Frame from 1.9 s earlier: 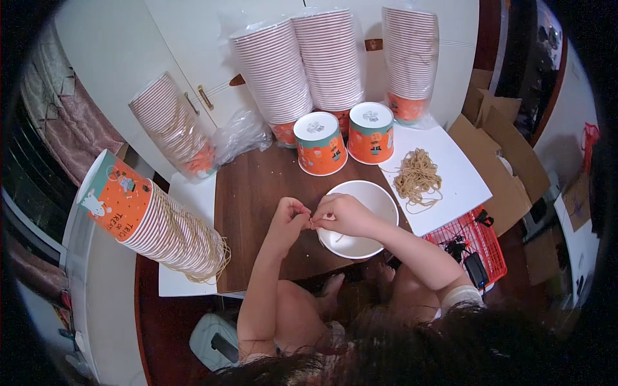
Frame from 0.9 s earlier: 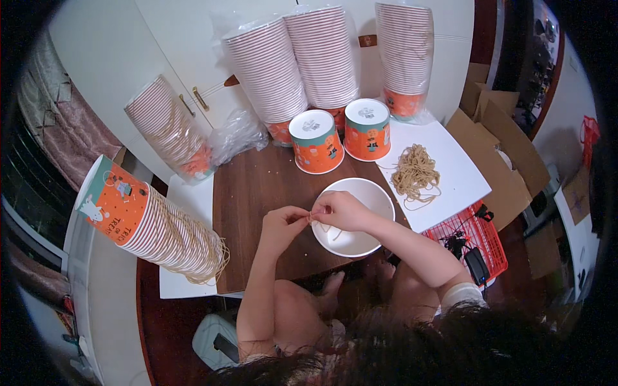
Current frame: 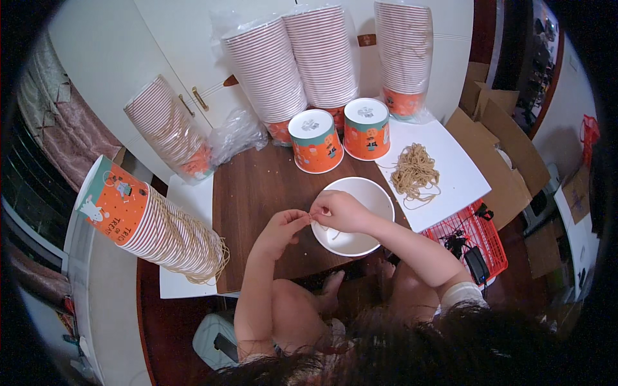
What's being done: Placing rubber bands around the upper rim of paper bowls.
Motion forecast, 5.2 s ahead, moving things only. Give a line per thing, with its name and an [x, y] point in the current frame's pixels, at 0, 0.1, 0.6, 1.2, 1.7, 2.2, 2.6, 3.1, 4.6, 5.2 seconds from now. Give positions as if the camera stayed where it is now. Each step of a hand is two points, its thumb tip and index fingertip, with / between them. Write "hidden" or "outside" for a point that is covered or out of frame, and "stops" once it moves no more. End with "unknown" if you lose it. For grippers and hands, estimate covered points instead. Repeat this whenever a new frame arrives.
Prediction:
orange paper bucket with white interior: [352, 217] [351, 217] [352, 217] [351, 217] [352, 217] [352, 216] [351, 218] [347, 217] [340, 215] [339, 214]
piece of tan twine: [323, 226] [322, 226] [324, 230] [323, 230] [324, 228] [327, 226] [326, 226] [325, 225] [306, 209] [294, 208]
left hand: [308, 219]/[310, 220] [307, 217]/[309, 218] [304, 214]/[307, 216] [303, 214]/[307, 214] [309, 219]/[309, 214] [301, 211]/[303, 213] [308, 216]/[307, 217] [309, 217]/[310, 215] [302, 213]/[298, 209] [297, 214]/[294, 212]
right hand: [318, 218]/[317, 215] [317, 217]/[316, 214] [315, 223]/[314, 214] [315, 218]/[316, 212] [314, 214]/[316, 210] [317, 214]/[318, 216] [316, 215]/[316, 216] [317, 214]/[317, 216] [311, 206]/[309, 200] [284, 202]/[289, 194]

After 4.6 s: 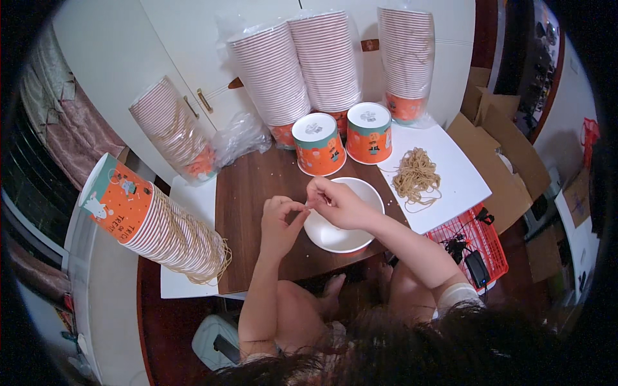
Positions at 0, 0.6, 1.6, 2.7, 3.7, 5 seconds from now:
orange paper bucket with white interior: [344, 216] [343, 216] [340, 221] [338, 223] [323, 223] [324, 223]
piece of tan twine: [311, 210] [299, 209] [296, 219] [290, 203] [322, 198] [326, 193]
left hand: [307, 214]/[303, 210] [302, 215]/[298, 213] [294, 227]/[292, 222] [289, 228]/[288, 217] [321, 222]/[322, 212] [328, 225]/[327, 211]
right hand: [316, 207]/[314, 201] [290, 202]/[295, 194] [279, 202]/[280, 198] [295, 185]/[289, 175] [321, 164]/[314, 160] [327, 163]/[317, 162]

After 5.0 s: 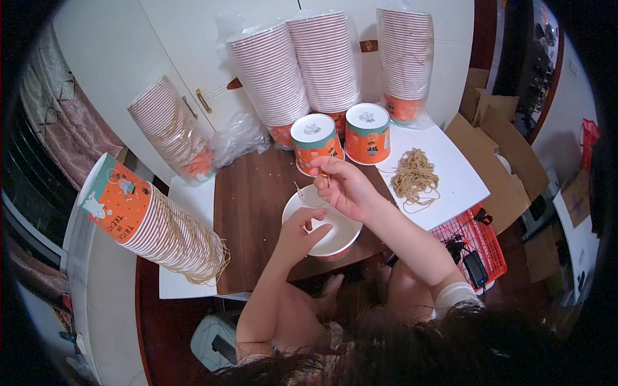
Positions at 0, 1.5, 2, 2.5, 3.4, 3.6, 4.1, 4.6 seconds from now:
orange paper bucket with white interior: [323, 223] [322, 222] [322, 221] [346, 233] [340, 233] [339, 233] [340, 233] [341, 228]
piece of tan twine: [324, 193] [313, 208] [317, 207] [334, 233] [350, 223] [349, 223] [351, 225] [344, 224]
left hand: [327, 225]/[325, 212] [320, 237]/[309, 234] [324, 259]/[326, 253] [304, 240]/[307, 238] [307, 269]/[310, 262] [311, 268]/[312, 262] [308, 262]/[309, 256] [306, 253]/[306, 246]
right hand: [326, 164]/[316, 162] [325, 232]/[323, 229] [336, 222]/[332, 221] [325, 245]/[322, 243] [314, 252]/[314, 249] [314, 252]/[315, 249] [312, 253]/[312, 249] [313, 246]/[313, 243]

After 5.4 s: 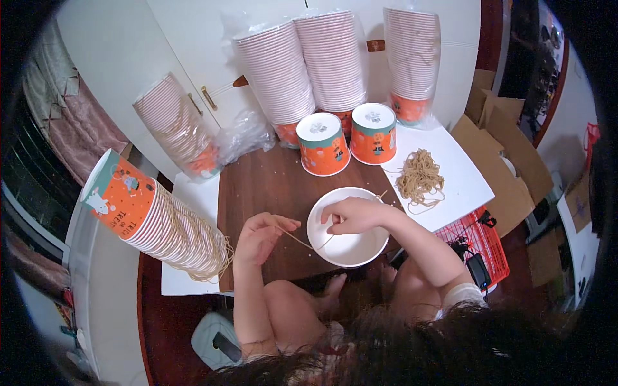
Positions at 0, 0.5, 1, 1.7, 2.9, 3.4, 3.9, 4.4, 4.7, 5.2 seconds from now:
piece of tan twine: [315, 247] [326, 228] [318, 220] [315, 238] stops
left hand: [282, 228]/[286, 229] [322, 233]/[324, 228] [311, 229]/[314, 228] [313, 238]/[304, 223] [301, 246]/[298, 240] [308, 251]/[305, 243] [300, 233]/[303, 227] [307, 236]/[306, 231] [305, 233]/[305, 232] [304, 232]/[306, 232]
right hand: [331, 232]/[324, 220] [329, 217]/[322, 220] [332, 230]/[333, 226] [314, 246]/[316, 239] [311, 241]/[314, 234] [311, 239]/[314, 234] [311, 239]/[314, 234] [312, 237]/[316, 232] [312, 236]/[315, 230] [316, 240]/[313, 227]

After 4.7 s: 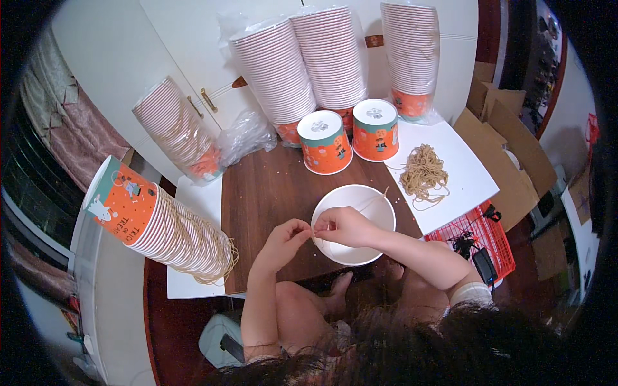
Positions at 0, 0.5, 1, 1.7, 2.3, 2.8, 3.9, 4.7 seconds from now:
left hand: [310, 233]/[311, 231] [310, 232]/[311, 232] [310, 231]/[314, 230] [312, 230]/[311, 221] [295, 223]/[291, 214] [316, 231]/[315, 227] [312, 222]/[313, 221] [320, 229]/[315, 222]
right hand: [318, 236]/[320, 230] [322, 240]/[319, 227] [320, 238]/[319, 231] [320, 226]/[322, 220] [327, 231]/[325, 227] [326, 224]/[327, 221] [328, 227]/[327, 223] [329, 221]/[325, 215]

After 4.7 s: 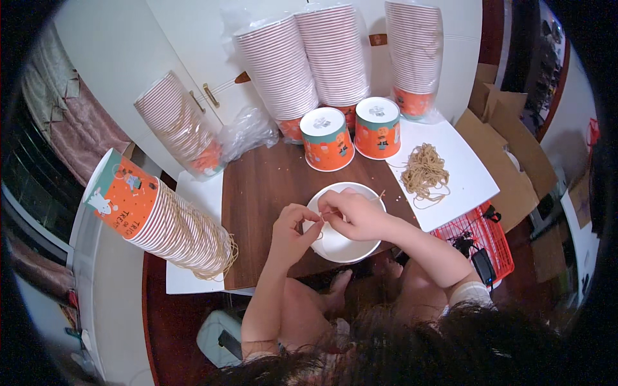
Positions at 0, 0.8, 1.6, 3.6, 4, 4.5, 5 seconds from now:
piece of tan twine: [322, 224] [331, 202] [327, 200] [313, 220] [318, 222] [315, 231] [346, 219]
left hand: [320, 225]/[316, 218] [311, 231]/[306, 226] [299, 224]/[301, 221] [301, 234]/[299, 226] [305, 235]/[302, 225] [299, 231]/[298, 226] [295, 229]/[297, 229]
right hand: [330, 217]/[326, 211] [353, 183]/[349, 178] [348, 185]/[343, 182] [302, 221]/[302, 217] [302, 222]/[303, 218] [309, 250]/[312, 227] [314, 247]/[313, 236]

